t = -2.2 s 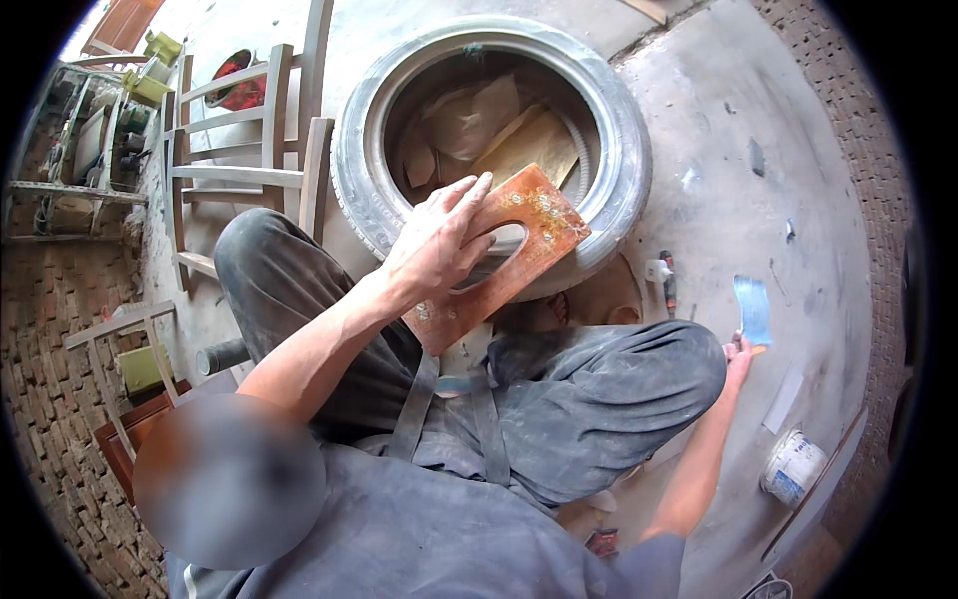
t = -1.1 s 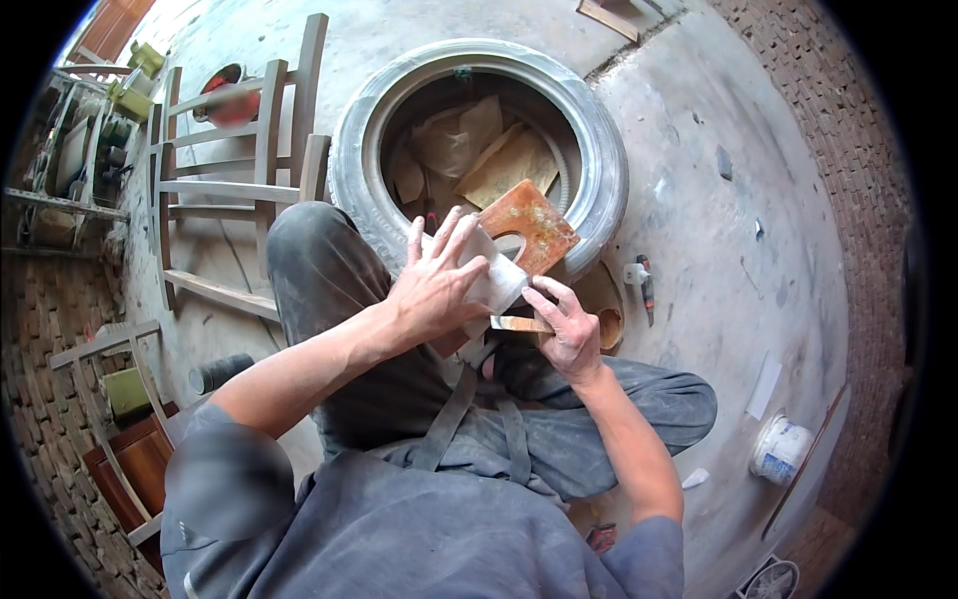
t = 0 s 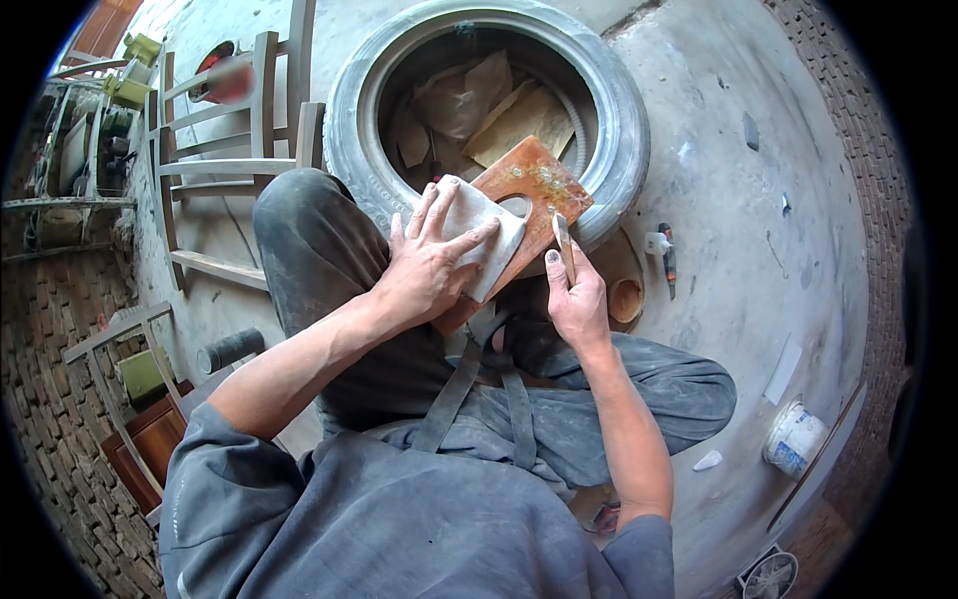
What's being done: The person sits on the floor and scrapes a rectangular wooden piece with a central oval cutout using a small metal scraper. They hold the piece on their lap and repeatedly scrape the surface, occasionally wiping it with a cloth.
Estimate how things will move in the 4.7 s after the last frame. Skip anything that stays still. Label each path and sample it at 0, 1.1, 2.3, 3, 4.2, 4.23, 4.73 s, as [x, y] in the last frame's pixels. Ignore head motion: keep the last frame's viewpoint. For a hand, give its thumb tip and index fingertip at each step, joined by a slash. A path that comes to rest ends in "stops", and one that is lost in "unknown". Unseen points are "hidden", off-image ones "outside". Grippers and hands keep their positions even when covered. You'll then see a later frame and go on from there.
wooden panel with oval cutout: [509, 225] [511, 221] [519, 216] stops
wood-handled metal scraper: [566, 252] [545, 280] [554, 257] [537, 272] [558, 260] [556, 261] [548, 271]
whitish-blue sandpaper sheet: [482, 237] [486, 229] [497, 230] [499, 227] [507, 220] stops
left hand: [465, 272]/[496, 230] [492, 307]/[515, 244] [502, 300]/[526, 237] [502, 302]/[526, 232] [504, 295]/[526, 226] stops
right hand: [553, 255]/[558, 223] [547, 295]/[525, 263] [555, 291]/[532, 257] [549, 291]/[528, 258] [564, 274]/[555, 242] [562, 281]/[548, 251] [556, 292]/[539, 258]

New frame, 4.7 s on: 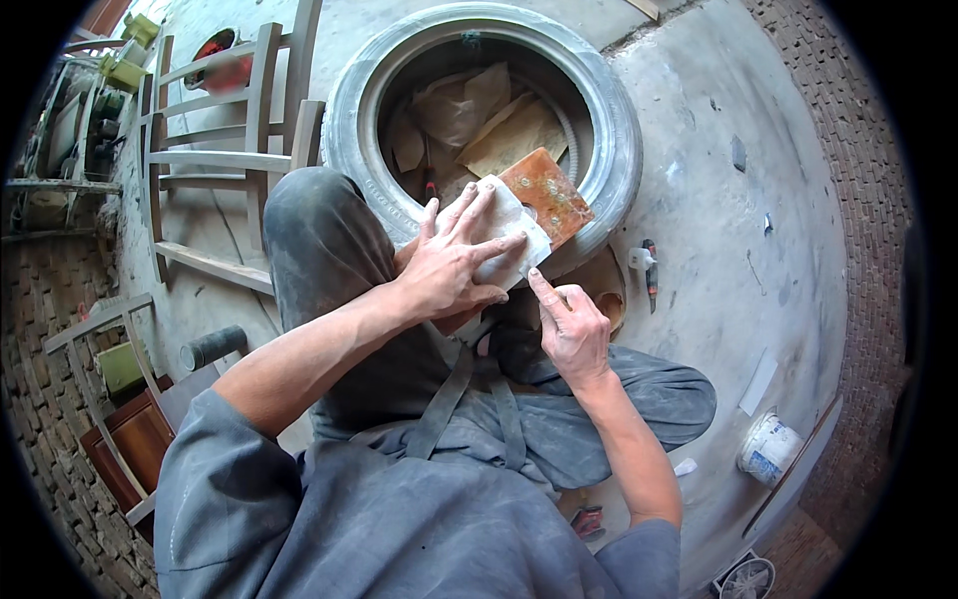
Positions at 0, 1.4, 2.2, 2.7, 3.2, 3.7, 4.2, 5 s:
wood-handled metal scraper: [540, 283] [556, 268] [548, 270] [530, 295] [534, 286] [533, 282] [583, 248] [592, 259]
whitish-blue sandpaper sheet: [504, 235] [508, 233] [506, 231] [507, 232] [508, 230] [509, 230] [510, 225] [513, 218]
right hand: [546, 304]/[533, 271] [563, 290]/[550, 255] [547, 292]/[545, 255] [548, 311]/[522, 279] [548, 306]/[525, 276] [535, 300]/[526, 273] [586, 263]/[575, 235] [537, 257]/[541, 256]

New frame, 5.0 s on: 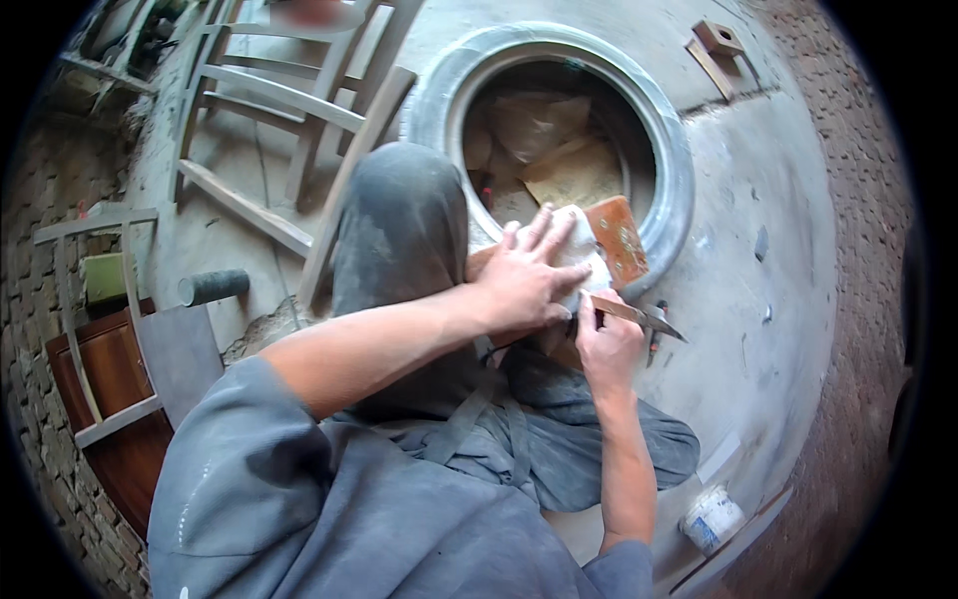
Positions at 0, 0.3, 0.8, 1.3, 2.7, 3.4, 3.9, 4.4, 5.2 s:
wooden panel with oval cutout: [587, 252] [599, 254] [606, 248] [590, 249] [586, 259] [587, 260] [580, 257] stops
wood-handled metal scraper: [635, 316] [659, 303] [666, 289] [651, 298] [616, 319] [614, 324] [651, 312] [609, 329] [616, 322]
left hand: [554, 318]/[587, 270] [572, 319]/[594, 279] [575, 322]/[601, 274] [558, 324]/[590, 271] [553, 326]/[584, 272] [551, 323]/[587, 270] [545, 319]/[581, 273] stops
right hand: [588, 299]/[590, 298] [605, 294]/[611, 291] [610, 292]/[616, 293] [601, 291]/[601, 296] [578, 303]/[578, 307] [567, 307]/[568, 311] [590, 299]/[592, 300] [567, 310]/[569, 315] [573, 305]/[574, 310]

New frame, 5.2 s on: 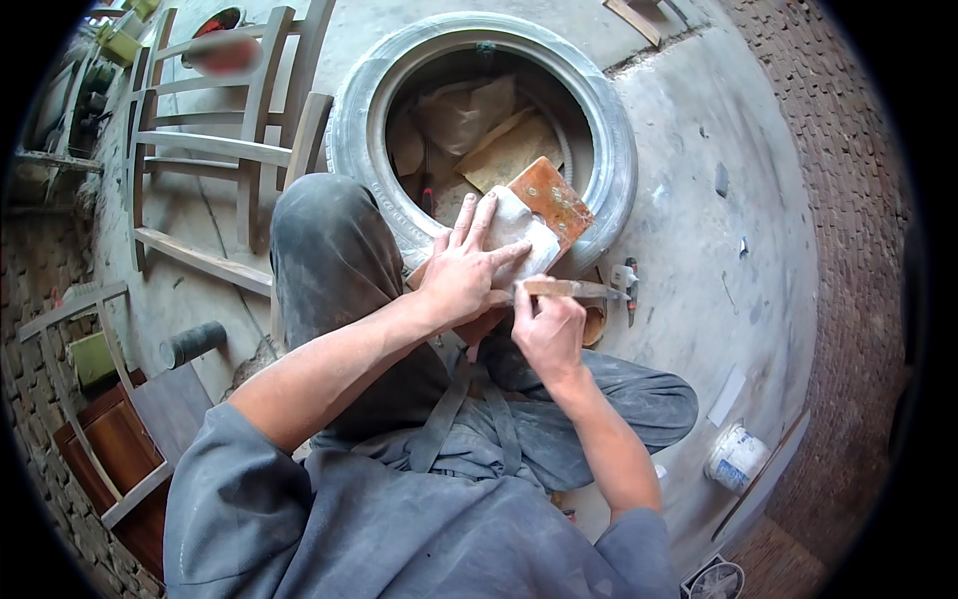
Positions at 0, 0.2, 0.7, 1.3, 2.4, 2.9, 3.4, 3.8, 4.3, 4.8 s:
wooden panel with oval cutout: [521, 234] [521, 234] [520, 234] [507, 238] [456, 294] [435, 306] stops
wood-handled metal scraper: [572, 289] [563, 300] [601, 282] [681, 337] [547, 358] [529, 361] [567, 361] [546, 391] [556, 382] [521, 429]
whitish-blue sandpaper sheet: [515, 240] [515, 241] [516, 246] [637, 259] [610, 339] stops
left hand: [499, 301]/[529, 246] [502, 303]/[530, 247] [504, 311]/[518, 218] [496, 303]/[461, 203] [444, 324]/[418, 288] [429, 309]/[384, 260] [504, 214]/[460, 221] stops
right hand: [524, 282]/[527, 287] [516, 291]/[519, 291] [536, 270]/[538, 271] [658, 293]/[646, 287] [542, 313]/[524, 286] [514, 319]/[498, 295] [523, 326]/[516, 305] [489, 335]/[489, 335] [488, 325]/[490, 328] [529, 387]/[546, 351]

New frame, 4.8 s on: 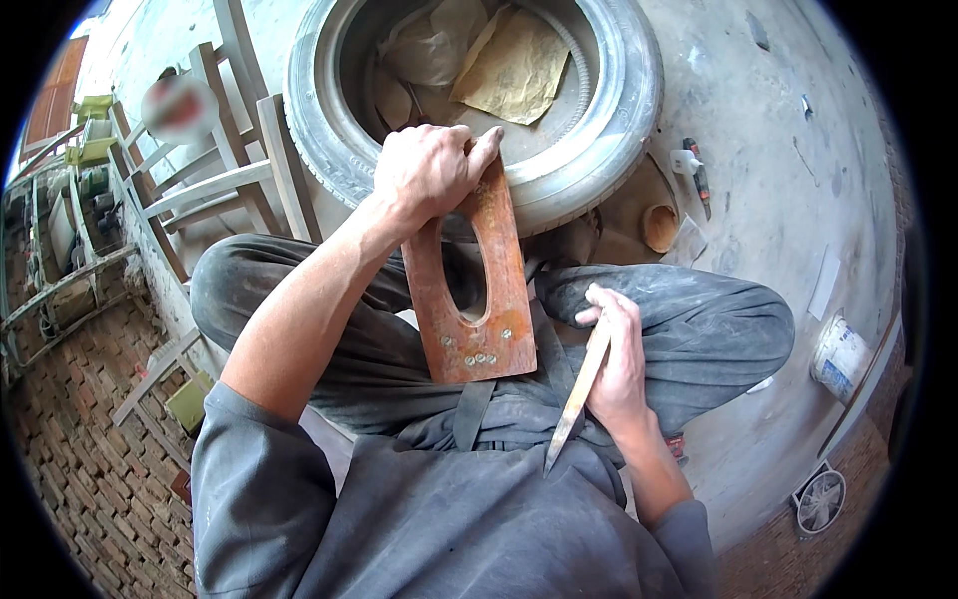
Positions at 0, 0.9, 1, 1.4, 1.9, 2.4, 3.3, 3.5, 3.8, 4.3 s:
wood-handled metal scraper: [581, 389] [546, 313] [546, 315] [545, 303] [546, 305] [542, 299] [534, 246] [537, 255] [538, 250] [538, 233]
left hand: [498, 138]/[460, 161] [499, 135]/[459, 160] [500, 135]/[460, 160] [500, 136]/[460, 157] [502, 136]/[462, 158] [500, 135]/[460, 160] [474, 131]/[453, 159] [477, 132]/[456, 162] [482, 134]/[453, 169] [483, 139]/[452, 174]
right hand: [586, 334]/[596, 290] [545, 330]/[537, 283] [543, 332]/[534, 286] [543, 322]/[534, 278] [544, 323]/[534, 277] [541, 321]/[531, 272] [537, 270]/[519, 218] [540, 274]/[521, 224] [543, 270]/[518, 218] [546, 257]/[519, 203]

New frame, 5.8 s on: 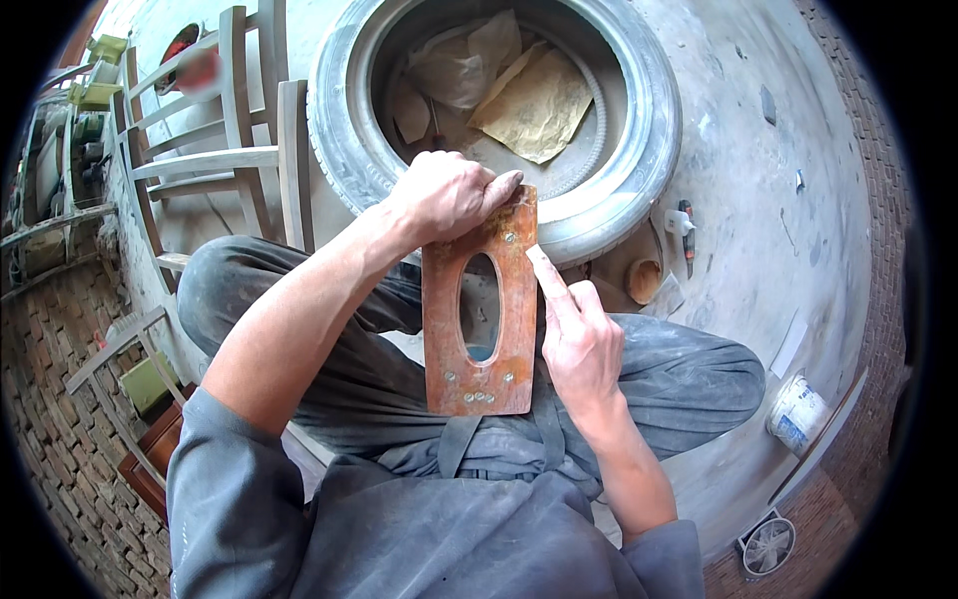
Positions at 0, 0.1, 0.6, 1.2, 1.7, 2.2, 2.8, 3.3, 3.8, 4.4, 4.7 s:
wood-handled metal scraper: [549, 283] [547, 274] [547, 273] [531, 298] [528, 280] [524, 275] [521, 253] [545, 270] [546, 259] [549, 259] [548, 251]
left hand: [513, 179]/[486, 196] [511, 179]/[485, 197] [514, 177]/[485, 197] [516, 172]/[476, 199] [505, 147]/[490, 174] [481, 140]/[484, 135] [484, 145]/[488, 132] [501, 160]/[494, 166] [509, 169]/[489, 184] stops
right hand: [555, 309]/[538, 253] [554, 305]/[536, 247] [556, 304]/[534, 247] [544, 324]/[523, 274] [541, 310]/[519, 260] [536, 300]/[513, 252] [531, 278]/[511, 234] [553, 297]/[538, 248] [555, 283]/[537, 235] stops

